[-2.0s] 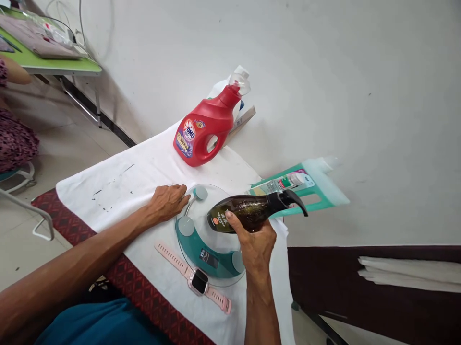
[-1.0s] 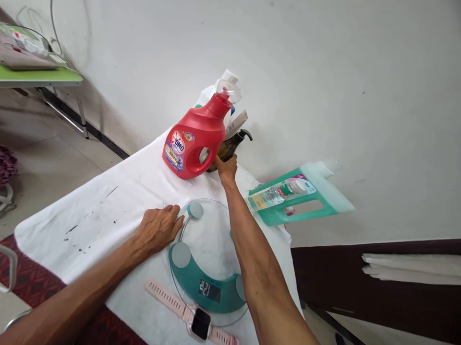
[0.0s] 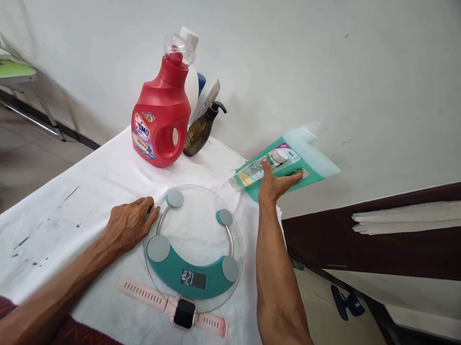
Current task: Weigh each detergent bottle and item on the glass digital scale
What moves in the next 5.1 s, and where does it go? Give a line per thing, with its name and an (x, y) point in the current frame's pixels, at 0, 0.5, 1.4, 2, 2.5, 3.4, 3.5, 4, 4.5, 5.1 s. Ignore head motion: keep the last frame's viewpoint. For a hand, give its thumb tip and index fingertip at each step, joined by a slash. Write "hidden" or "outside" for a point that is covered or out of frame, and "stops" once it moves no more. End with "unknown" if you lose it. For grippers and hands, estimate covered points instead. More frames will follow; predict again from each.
clear bottle with white cap and green neck label: (258, 169) (261, 171) (264, 202) (211, 235) (218, 223) (218, 223) (218, 223) (213, 229) (214, 212) (137, 150)
right hand: (261, 160)/(297, 166) (273, 163)/(290, 163) (302, 183)/(303, 175) (217, 236)/(240, 211) (270, 239)/(261, 235) (248, 234)/(240, 237) (245, 235)/(239, 238) (223, 241)/(213, 236) (196, 220)/(211, 208) (117, 148)/(142, 149)

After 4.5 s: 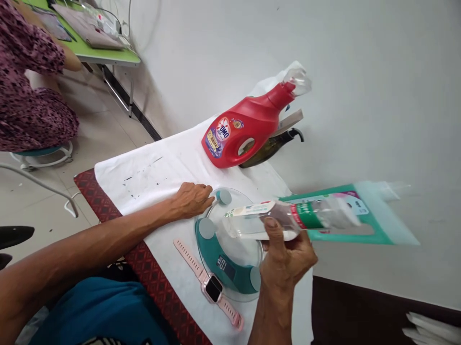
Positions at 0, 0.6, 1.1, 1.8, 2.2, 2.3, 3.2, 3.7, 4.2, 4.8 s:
clear bottle with white cap and green neck label: (281, 218) (218, 142) (228, 138) stops
green Paodudu detergent jug: (353, 213) (353, 213) (353, 213) (349, 213) (363, 223) (368, 230) (331, 225) (320, 223) (329, 226) (329, 226)
right hand: (268, 216)/(275, 214) (210, 135)/(221, 143) (243, 165)/(255, 163) (364, 219)/(346, 226) (387, 228)/(360, 245) (393, 234)/(365, 251) (354, 249)/(335, 276) (354, 285)/(319, 267) (318, 281)/(289, 282) (308, 274)/(284, 280)

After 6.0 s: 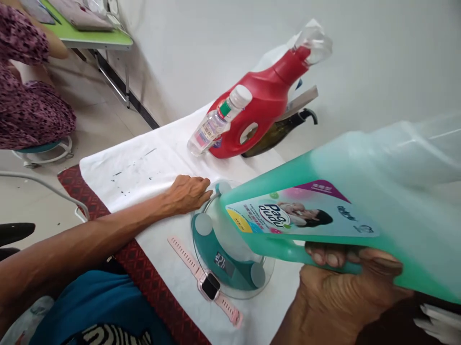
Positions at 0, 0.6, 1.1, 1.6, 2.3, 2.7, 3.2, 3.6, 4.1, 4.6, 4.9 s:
green Paodudu detergent jug: (331, 206) (239, 98) (205, 101) (195, 104) stops
colorful pack of wet wipes: (330, 187) (330, 187) (330, 187) (330, 187) (318, 193) (312, 213) (246, 224) stops
left hand: (211, 192)/(201, 193) (202, 190)/(198, 195) (204, 186)/(193, 194) (201, 185)/(189, 194) (198, 183)/(185, 193) (203, 184)/(189, 192) stops
right hand: (361, 234)/(364, 266) (247, 110)/(263, 142) (243, 96)/(226, 137) (303, 162)/(302, 166) (312, 196)/(333, 200) (311, 225)/(330, 224) (333, 272)/(311, 235) (314, 259)/(288, 250) (301, 249)/(284, 249) (288, 245)/(282, 248) (291, 246)/(283, 249)

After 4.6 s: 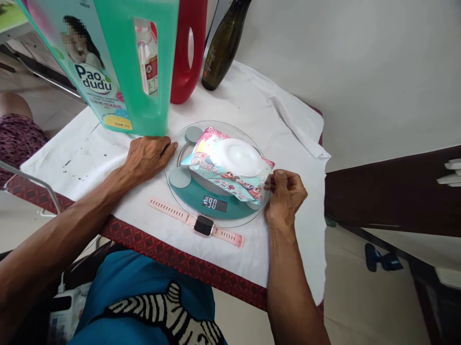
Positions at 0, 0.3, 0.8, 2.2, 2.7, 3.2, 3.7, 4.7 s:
green Paodudu detergent jug: (108, 58) (108, 58) (108, 58) (108, 58) (108, 58) (107, 48) outside (313, 118)
colorful pack of wet wipes: (230, 165) (230, 165) (230, 165) (226, 98) stops
right hand: (277, 169)/(274, 174) (278, 168)/(274, 175) (231, 172)/(261, 131) (226, 99)/(236, 82) (172, 17)/outside outside/(119, 36) unknown

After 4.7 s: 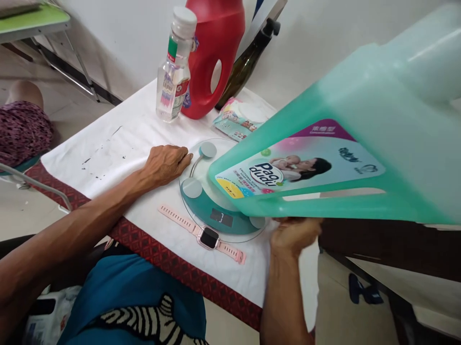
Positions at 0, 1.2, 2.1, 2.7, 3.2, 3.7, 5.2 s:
clear bottle with white cap and green neck label: (174, 73) (174, 73) (174, 73) (174, 73) (174, 73) (174, 73) (279, 173)
green Paodudu detergent jug: (324, 153) (324, 153) (366, 123) (388, 107) (364, 108) (345, 109) (345, 109)

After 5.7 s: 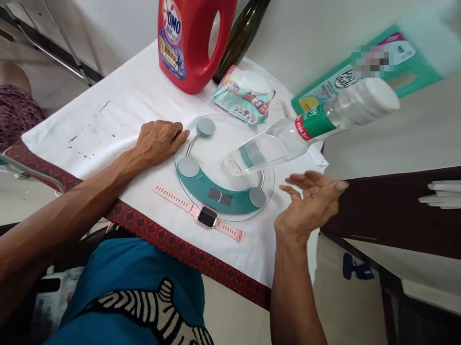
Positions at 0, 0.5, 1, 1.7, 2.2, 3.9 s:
clear bottle with white cap and green neck label: (292, 136) (292, 136) (292, 136) (292, 136) (287, 140) (322, 45)
right hand: (346, 180)/(306, 174) (321, 179)/(290, 189) (316, 180)/(287, 189) (308, 178)/(286, 189) (303, 163)/(308, 154) (301, 43)/(332, 34)

